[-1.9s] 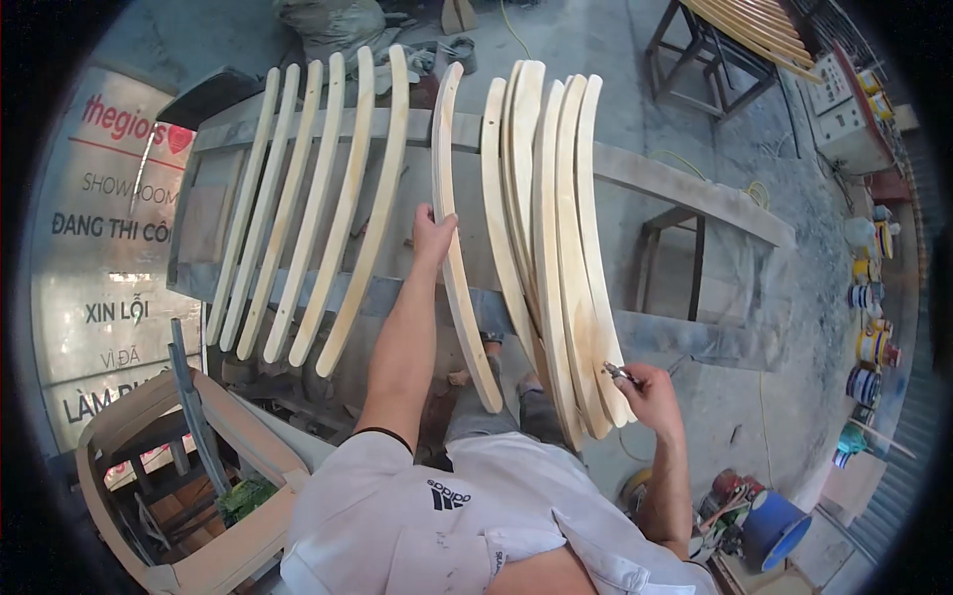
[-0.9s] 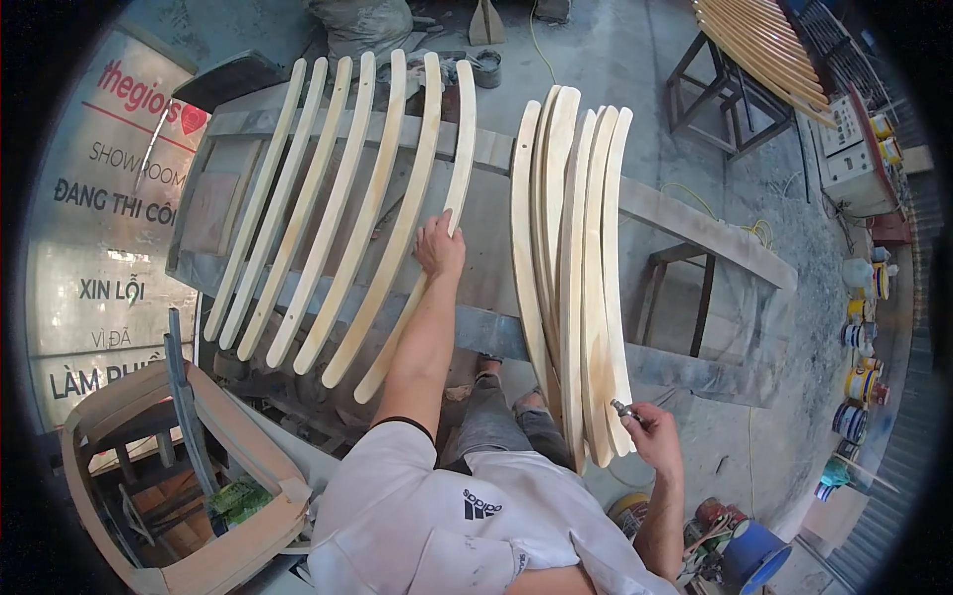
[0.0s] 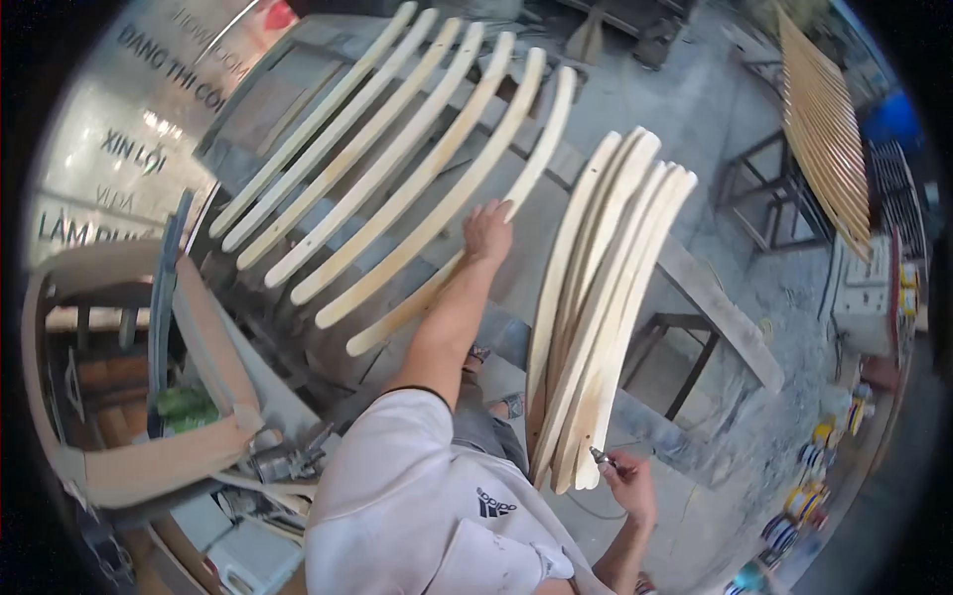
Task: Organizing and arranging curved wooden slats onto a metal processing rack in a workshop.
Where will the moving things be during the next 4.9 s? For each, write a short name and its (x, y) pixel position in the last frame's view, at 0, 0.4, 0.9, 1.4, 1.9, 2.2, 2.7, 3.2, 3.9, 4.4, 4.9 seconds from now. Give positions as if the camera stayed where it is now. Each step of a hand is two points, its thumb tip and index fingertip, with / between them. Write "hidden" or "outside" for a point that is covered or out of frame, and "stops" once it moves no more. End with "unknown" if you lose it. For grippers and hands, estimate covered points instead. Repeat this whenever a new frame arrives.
curved wooden slat: (551, 290) (556, 284) (563, 253) (529, 266) (531, 263) (528, 254) (519, 257) (530, 248) stops
curved wooden slat: hidden hidden hidden hidden hidden hidden hidden hidden hidden (623, 327) (580, 277)
air hose with metal coupler: (603, 458) (604, 469) (605, 478) (620, 483) (614, 485) (617, 488) (620, 491) (614, 488) (617, 527) (630, 514) (639, 506)
left hand: (512, 223)/(513, 202) (558, 282)/(542, 277) (568, 246)/(563, 213) (537, 272)/(528, 241) (534, 269)/(525, 239) (532, 260)/(522, 230) (531, 263)/(523, 232) (584, 296)/(564, 273) (612, 288)/(617, 297) (653, 322)/(645, 308) (602, 296)/(598, 253)
right hand: (601, 469)/(601, 464) (602, 476)/(605, 470) (603, 485)/(605, 479) (613, 490)/(615, 491) (610, 493)/(613, 492) (613, 497)/(616, 499) (617, 499)/(620, 501) (612, 497)/(615, 495) (615, 533)/(615, 529) (627, 522)/(629, 518) (638, 510)/(640, 508)

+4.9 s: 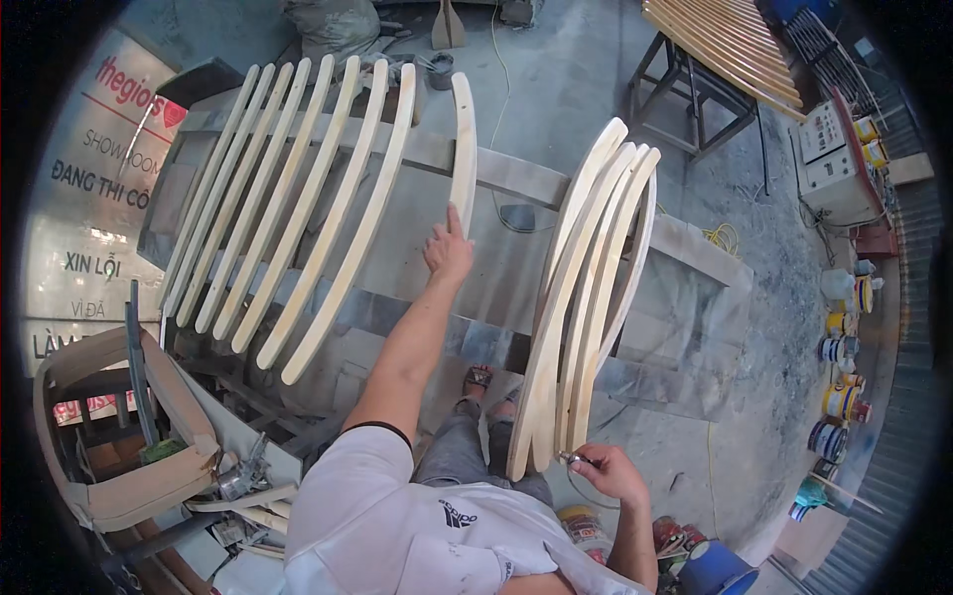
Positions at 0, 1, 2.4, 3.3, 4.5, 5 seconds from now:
curved wooden slat: (456, 238) (406, 236) stops
curved wooden slat: (493, 274) (463, 258) (451, 260) (435, 263) (435, 250) (435, 250)
curved wooden slat: hidden hidden hidden hidden (504, 277) (476, 269)
air hose with metal coupler: (575, 460) (571, 456) (573, 461) (600, 473) (627, 472) (636, 484)
left hand: (472, 245)/(449, 206) (424, 237)/(413, 207) (451, 285)/(439, 248) (440, 280)/(427, 254) (504, 298)/(487, 268) (483, 280)/(473, 256)
right hand: (573, 466)/(579, 463) (570, 467)/(577, 468) (572, 471)/(577, 472) (599, 481)/(601, 475) (627, 483)/(630, 480) (636, 494)/(640, 493)

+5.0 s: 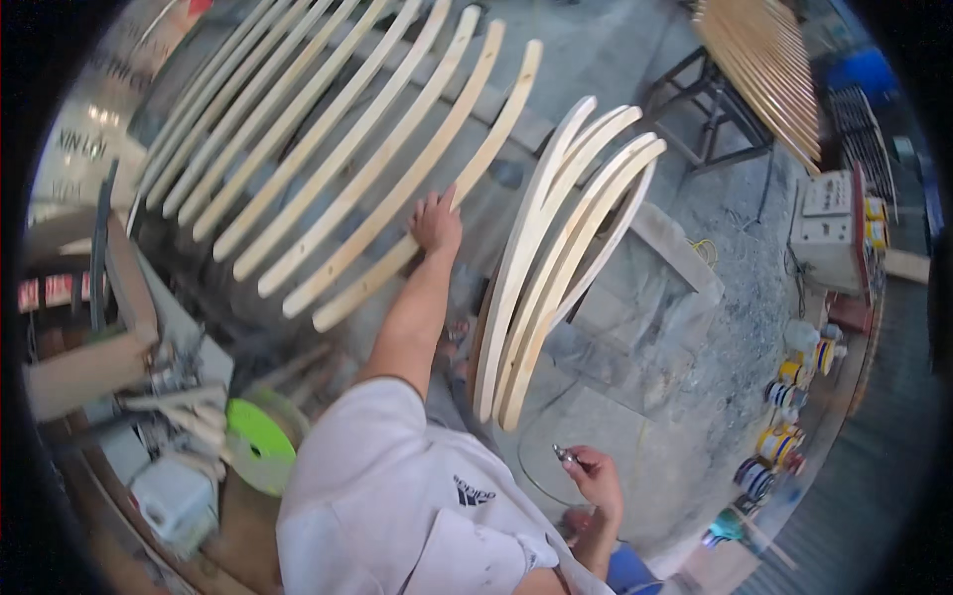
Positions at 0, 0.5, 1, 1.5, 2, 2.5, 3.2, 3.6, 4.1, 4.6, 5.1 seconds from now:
curved wooden slat: (514, 253) (514, 253) (519, 249) (503, 213) (490, 234) (487, 233) (496, 216) stops
curved wooden slat: hidden hidden hidden (507, 262) (507, 262) (507, 262) (527, 239) (570, 267) (546, 261) (518, 255) (521, 255)
curved wooden slat: hidden hidden hidden (525, 256) (525, 256) (525, 256) (536, 243) (581, 269) (570, 281) stops
curved wooden slat: hidden hidden hidden (557, 275) (557, 275) (557, 275) (557, 275) (592, 281) (592, 290) stops
air hose with metal coupler: (566, 455) (558, 445) (558, 447) (556, 447) (574, 477) (573, 468) (594, 463) (617, 459) (622, 457) (625, 469) (624, 466)
left hand: (456, 214)/(451, 188) (457, 220)/(453, 192) (521, 265)/(505, 247) (501, 230)/(488, 204) (492, 251)/(481, 227) (482, 257)/(473, 231) (520, 260)/(496, 237) (557, 278)/(538, 264) (537, 265)/(522, 250) (523, 260)/(509, 244) (519, 266)/(508, 246)
right hand: (564, 466)/(569, 466) (557, 457)/(560, 454) (553, 455)/(556, 452) (556, 457)/(558, 450) (576, 486)/(573, 476) (574, 476)/(571, 465) (596, 472)/(591, 463) (617, 466)/(613, 459) (625, 465)/(622, 456) (626, 476)/(624, 468) (627, 471)/(626, 464)

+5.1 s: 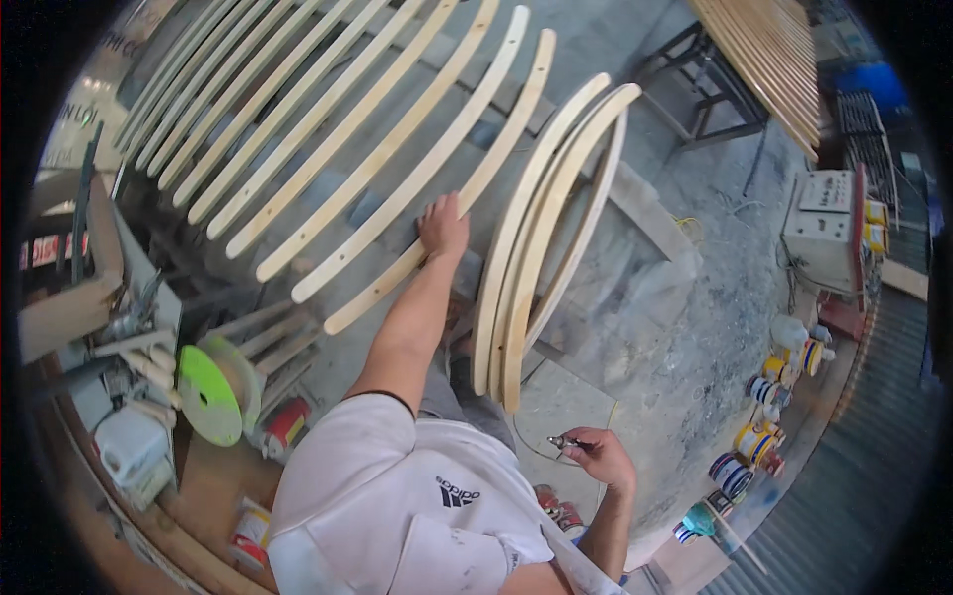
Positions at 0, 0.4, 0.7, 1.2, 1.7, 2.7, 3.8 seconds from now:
curved wooden slat: (506, 234) (506, 234) (514, 227) (513, 228) (490, 235) (515, 216) (515, 216)
curved wooden slat: (536, 245) (536, 245) (542, 238) (524, 249) (524, 249) (556, 250) (524, 235)
air hose with metal coupler: (563, 442) (598, 197) (611, 111) (605, 322) (614, 433) (634, 459) (666, 454)
left hand: (466, 215)/(454, 194) (465, 217)/(450, 191) (498, 242)/(485, 228) (499, 243)/(489, 213) (491, 240)/(483, 220) (562, 269)/(538, 238) (516, 264)/(513, 242)
right hand: (565, 449)/(565, 440) (595, 202)/(610, 209) (607, 113)/(616, 109) (602, 325)/(610, 327) (618, 440)/(616, 430) (635, 467)/(628, 458) (668, 461)/(663, 454)

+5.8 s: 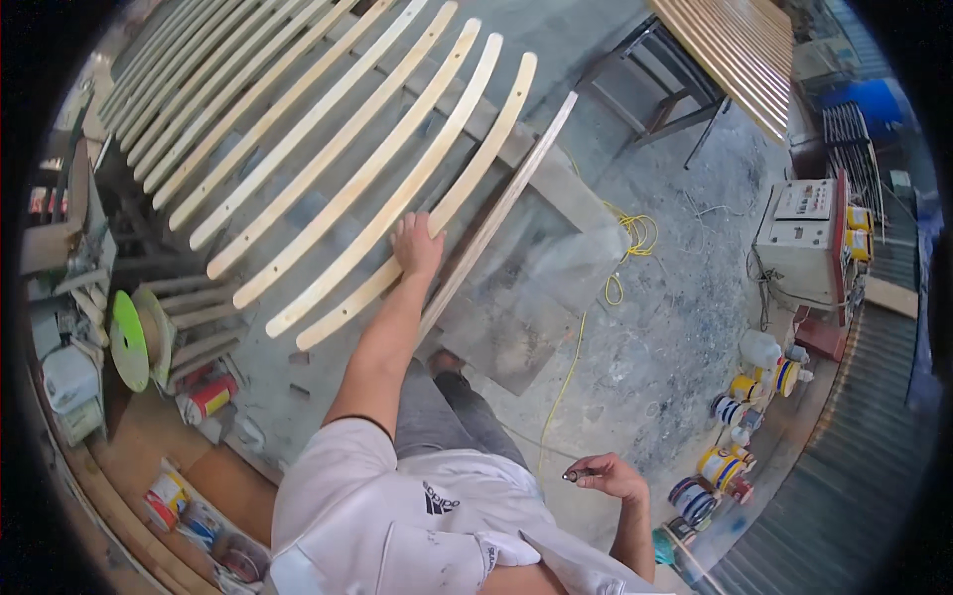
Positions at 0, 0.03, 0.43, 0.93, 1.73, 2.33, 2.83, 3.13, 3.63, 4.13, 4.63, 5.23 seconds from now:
curved wooden slat: (439, 219) (439, 220) (432, 222) (432, 222) (437, 219) (446, 214) (475, 194) (475, 194) (475, 194) (475, 194) hidden hidden
air hose with metal coupler: (576, 475) (576, 475) (583, 474) (589, 474) (587, 474) (585, 478) (572, 497) (637, 509) (709, 516) (816, 494) (774, 415) (799, 402)
left hand: (438, 235)/(424, 220) (440, 234)/(425, 218) (471, 258)/(459, 237) (460, 272)/(448, 252) (413, 274)/(397, 251) (412, 292)/(401, 267) (463, 297)/(467, 282) (563, 385)/(571, 376) (772, 421)/(794, 387) (831, 465)/(838, 449) (773, 424)/(769, 419) (802, 397)/(801, 396)
right hand: (576, 485)/(569, 474) (577, 486)/(569, 475) (583, 485)/(576, 474) (587, 487)/(581, 475) (587, 485)/(580, 473) (582, 489)/(577, 475) (577, 501)/(561, 492) (600, 431)/(608, 422) (706, 511)/(711, 516) (810, 475)/(810, 476) (767, 418)/(774, 415) (769, 369)/(765, 369)

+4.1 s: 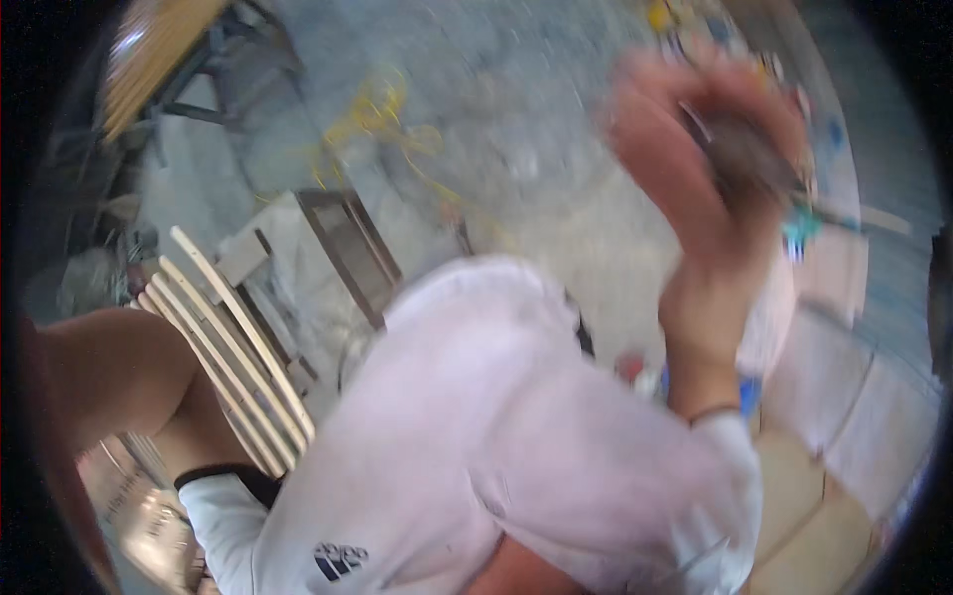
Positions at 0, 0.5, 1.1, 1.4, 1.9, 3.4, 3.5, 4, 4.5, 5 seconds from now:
air hose with metal coupler: (737, 156) (546, 71) outside outside outside hidden hidden outside outside outside
left hand: (339, 176)/outside (553, 86)/(557, 81) outside outside outside unknown
right hand: (565, 159)/(591, 147) (583, 68)/(581, 54) outside/(589, 3) outside outside unknown

